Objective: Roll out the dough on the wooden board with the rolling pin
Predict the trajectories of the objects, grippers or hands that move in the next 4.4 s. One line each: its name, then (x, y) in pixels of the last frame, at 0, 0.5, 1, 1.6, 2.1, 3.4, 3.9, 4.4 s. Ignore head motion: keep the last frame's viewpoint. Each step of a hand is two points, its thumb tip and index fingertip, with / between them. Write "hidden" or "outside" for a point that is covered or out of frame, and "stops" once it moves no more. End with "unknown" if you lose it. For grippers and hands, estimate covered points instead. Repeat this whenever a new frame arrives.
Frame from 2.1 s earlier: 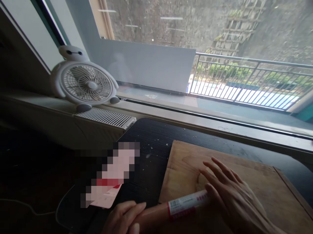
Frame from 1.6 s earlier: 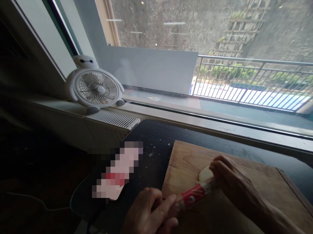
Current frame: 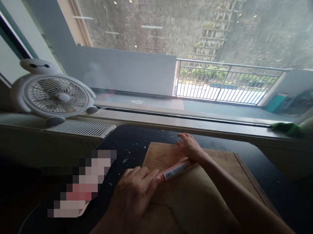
wooden rolling pin with red and white label: (166, 175) (187, 162) (191, 164) (191, 160) (190, 161) (189, 158) (185, 177) (186, 175)
left hand: (158, 182)/(161, 176) (190, 147)/(188, 144) (194, 154)/(192, 149) (195, 148)/(192, 142) (193, 153)/(193, 148) (196, 150)/(192, 146) (183, 169)/(183, 161) (184, 162)/(182, 155)
right hand: (180, 142)/(178, 136) (212, 161)/(206, 162) (215, 176)/(211, 167) (216, 171)/(210, 159) (216, 175)/(210, 162) (208, 160)/(206, 160) (206, 205)/(202, 187) (200, 209)/(196, 189)

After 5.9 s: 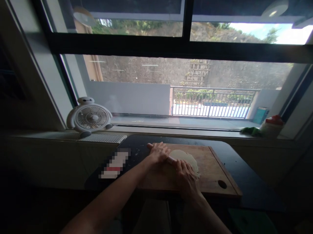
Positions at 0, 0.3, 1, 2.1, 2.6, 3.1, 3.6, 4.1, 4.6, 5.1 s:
wooden rolling pin with red and white label: (169, 158) (164, 160) (161, 163) (175, 159) (177, 156) (176, 153) (176, 159) (176, 156) (175, 154) (175, 160)
left hand: (170, 150)/(169, 149) (164, 155)/(164, 152) (159, 160)/(161, 155) (165, 152)/(165, 149) (175, 151)/(174, 150) (177, 145)/(175, 147) (176, 155)/(174, 153) (177, 150)/(175, 150) (177, 148)/(175, 148) (178, 160)/(175, 151)
right hand: (179, 171)/(176, 162) (176, 174)/(173, 163) (168, 180)/(168, 168) (191, 155)/(193, 160) (189, 151)/(189, 151) unknown

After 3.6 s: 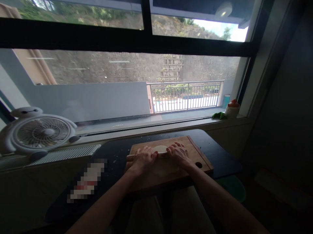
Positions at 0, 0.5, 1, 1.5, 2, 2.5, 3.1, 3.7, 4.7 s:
left hand: (156, 152)/(154, 151) (157, 147)/(155, 147) (157, 145)/(155, 146) (159, 156)/(155, 149) (157, 143)/(154, 143) (157, 153)/(155, 149) (157, 153)/(156, 150) (157, 145)/(155, 144) (157, 152)/(154, 148)
right hand: (168, 148)/(169, 150) (167, 144)/(168, 145) (166, 142)/(168, 144) (169, 151)/(169, 149) (166, 142)/(167, 145) (168, 149)/(169, 148) (168, 150)/(169, 148) (166, 141)/(168, 143) (167, 147)/(168, 148)

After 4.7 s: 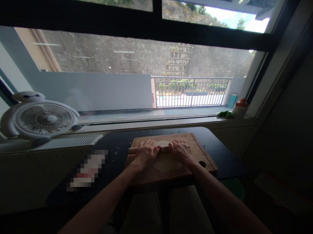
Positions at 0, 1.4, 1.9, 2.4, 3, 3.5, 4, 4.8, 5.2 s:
left hand: (159, 147)/(157, 143) (159, 137)/(157, 139) (161, 157)/(160, 150) (166, 149)/(164, 142) (163, 140)/(159, 141) (154, 146)/(152, 149) (155, 141)/(153, 143) (156, 139)/(153, 141) (156, 154)/(153, 146)
right hand: (171, 143)/(171, 144) (169, 134)/(170, 137) (172, 145)/(172, 145) (170, 138)/(169, 135) (169, 132)/(170, 131) (169, 144)/(168, 145) (167, 140)/(168, 143) (167, 139)/(168, 142) (169, 149)/(171, 144)

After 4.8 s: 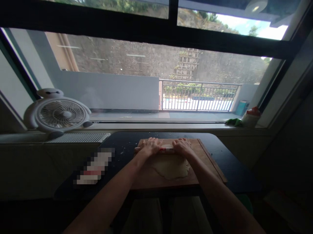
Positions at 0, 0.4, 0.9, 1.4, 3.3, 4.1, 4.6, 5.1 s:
wooden rolling pin with red and white label: (164, 150) (164, 159) (164, 151) (163, 156) (189, 153) (189, 152) (190, 161) (190, 152)
left hand: (162, 142)/(159, 143) (162, 158)/(159, 149) (163, 144)/(159, 145) (163, 150)/(161, 146) (179, 151)/(180, 142) (180, 145)/(178, 140) (175, 157)/(174, 150) (174, 151)/(176, 143)
right hand: (174, 143)/(174, 146) (175, 154)/(177, 149) unknown

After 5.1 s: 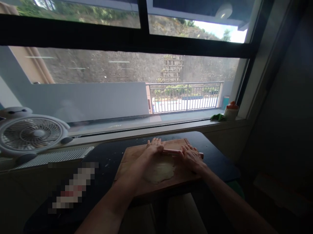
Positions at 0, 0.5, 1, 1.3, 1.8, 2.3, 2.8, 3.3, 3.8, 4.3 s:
wooden rolling pin with red and white label: (176, 152) (174, 159) (174, 153) (174, 164) (174, 152) (159, 167) (155, 157) (156, 165) (156, 163) (156, 161)
left hand: (160, 153)/(162, 145) (160, 159)/(160, 156) (162, 148)/(163, 145) (155, 168)/(156, 157) (162, 146)/(162, 146) (139, 168)/(139, 169) (142, 152)/(143, 153) (143, 161)/(143, 162) (144, 157)/(144, 154) (145, 155)/(143, 152)
right hand: (180, 151)/(182, 147) (183, 161)/(183, 158) (178, 150)/(179, 152) (181, 171)/(178, 162) (180, 139)/(181, 141) (168, 151)/(169, 156) (166, 142)/(164, 139) (163, 151)/(160, 146) (163, 149)/(163, 141) (162, 146)/(161, 140)

